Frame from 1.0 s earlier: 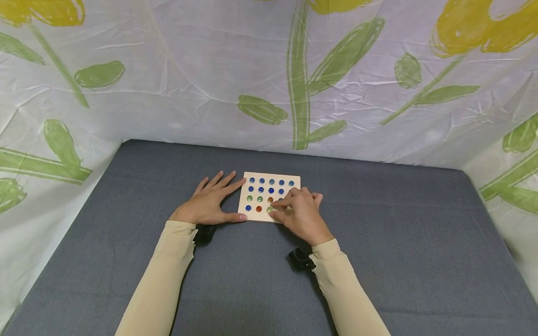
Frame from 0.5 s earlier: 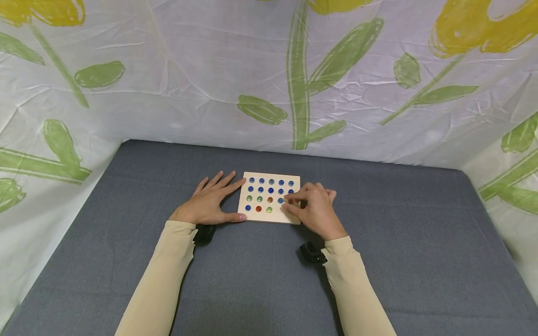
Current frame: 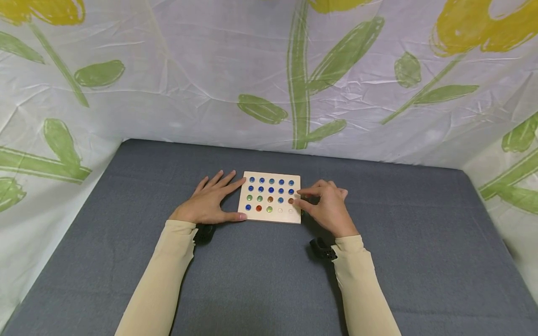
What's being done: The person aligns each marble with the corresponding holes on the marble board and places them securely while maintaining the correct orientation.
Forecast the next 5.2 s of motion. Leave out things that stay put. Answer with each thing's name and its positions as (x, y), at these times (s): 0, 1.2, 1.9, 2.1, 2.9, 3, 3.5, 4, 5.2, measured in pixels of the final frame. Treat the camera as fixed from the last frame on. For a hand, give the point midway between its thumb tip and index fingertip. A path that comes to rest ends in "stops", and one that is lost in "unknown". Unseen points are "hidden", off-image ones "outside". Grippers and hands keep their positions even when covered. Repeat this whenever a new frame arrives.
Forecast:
red glass marble: hidden (303, 202) (303, 202) (303, 202) (293, 201) (292, 201) (289, 202) (283, 206) (280, 209)
right hand: (291, 198) (298, 204) (298, 204) (298, 203) (288, 204) (287, 204) (283, 205) (277, 209) (274, 211)

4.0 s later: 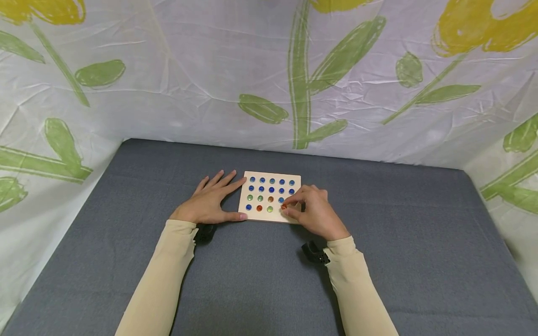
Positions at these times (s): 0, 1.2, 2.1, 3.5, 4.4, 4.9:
right hand: (277, 209) (274, 211) (289, 204) (301, 209) stops

